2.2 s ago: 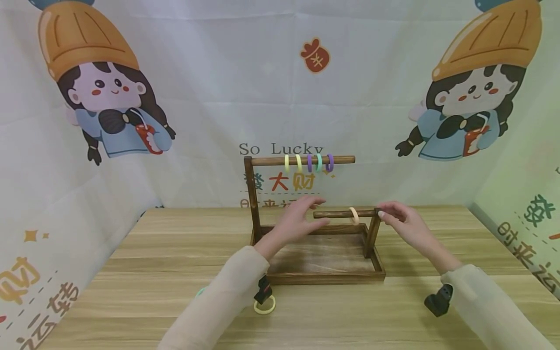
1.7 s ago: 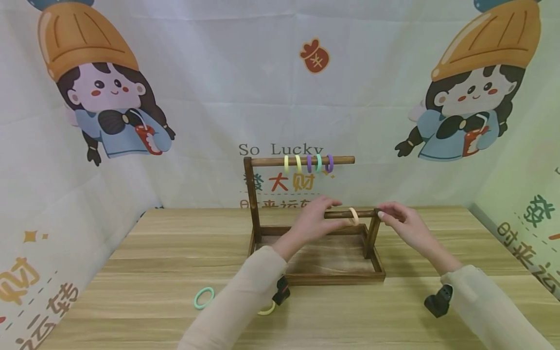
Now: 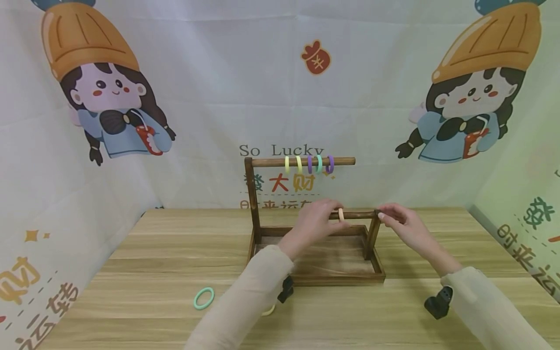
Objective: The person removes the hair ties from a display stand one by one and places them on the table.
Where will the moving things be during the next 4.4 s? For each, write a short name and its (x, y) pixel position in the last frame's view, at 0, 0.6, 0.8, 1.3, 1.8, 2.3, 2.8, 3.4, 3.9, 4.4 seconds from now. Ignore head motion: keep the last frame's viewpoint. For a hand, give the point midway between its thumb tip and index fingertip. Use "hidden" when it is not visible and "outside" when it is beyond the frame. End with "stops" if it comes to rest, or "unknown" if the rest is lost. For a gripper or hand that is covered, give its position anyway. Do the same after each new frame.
peach hair tie: (341, 215) (321, 213) (314, 214) (299, 224) (298, 234) (297, 246) (300, 255) (299, 276) (299, 296) (300, 303)
left hand: (335, 214) (319, 211) (312, 212) (298, 223) (297, 233) (298, 243) (297, 251) (299, 271) (299, 292) (297, 297)

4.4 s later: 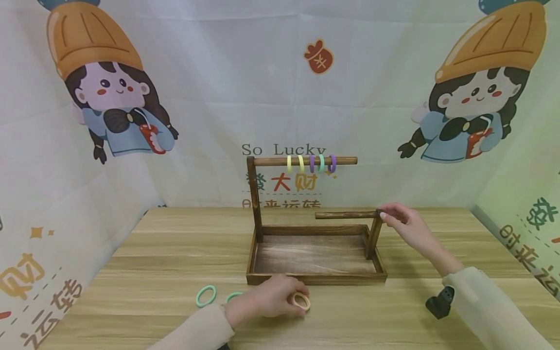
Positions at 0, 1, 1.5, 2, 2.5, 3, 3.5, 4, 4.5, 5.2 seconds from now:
left hand: (299, 296) (273, 253) (254, 256) stops
right hand: (366, 208) (366, 208) (366, 208) (366, 201) (352, 166) (328, 161) (319, 164) (325, 165) stops

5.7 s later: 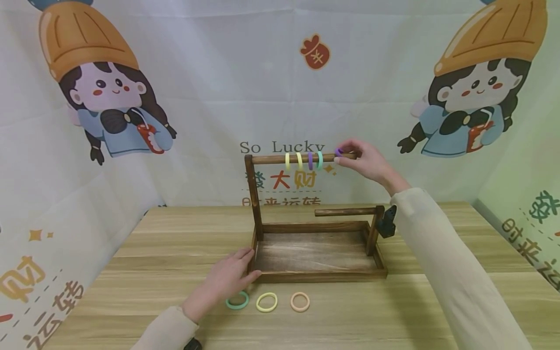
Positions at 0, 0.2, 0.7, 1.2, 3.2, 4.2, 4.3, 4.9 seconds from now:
purple hair tie: (339, 153) (341, 151) (350, 146) (367, 144) (356, 252) (339, 299) (338, 299) (331, 298)
right hand: (325, 158) (327, 156) (334, 150) (347, 147) (339, 241) (327, 284) stops

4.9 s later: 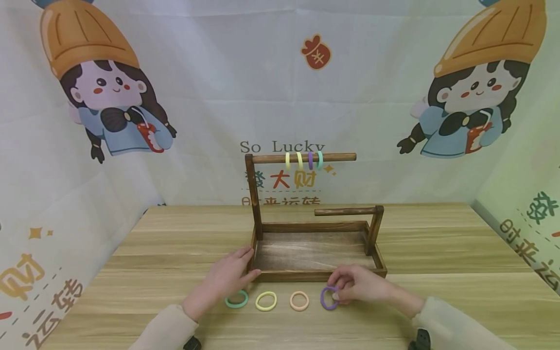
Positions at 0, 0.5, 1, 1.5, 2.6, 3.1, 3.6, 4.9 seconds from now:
right hand: (322, 284) (325, 286) (332, 261) (340, 222) (333, 149) (313, 153) (309, 161) (316, 161)

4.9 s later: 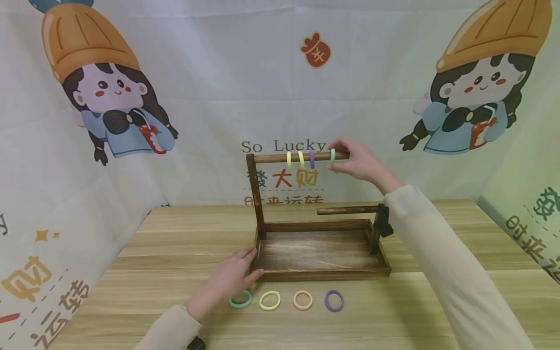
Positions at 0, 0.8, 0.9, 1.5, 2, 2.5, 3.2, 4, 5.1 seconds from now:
mint green hair tie: (333, 156) (352, 154) (354, 153) (369, 158) (376, 165) (379, 185) (370, 218) (365, 262) (365, 294)
right hand: (318, 160) (335, 157) (337, 157) (351, 158) (360, 164) (363, 184) (355, 214) (350, 255) (349, 287)

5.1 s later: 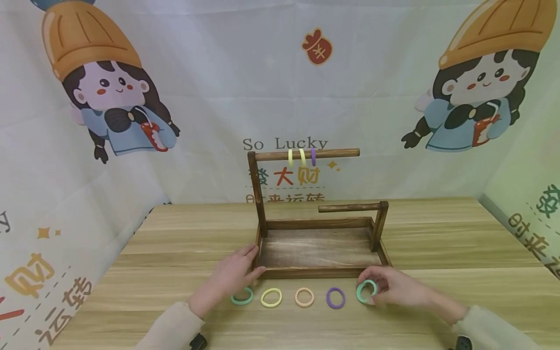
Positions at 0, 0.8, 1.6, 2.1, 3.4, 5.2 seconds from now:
right hand: (350, 285) (350, 266) (348, 230) (347, 203) (323, 145) (302, 160)

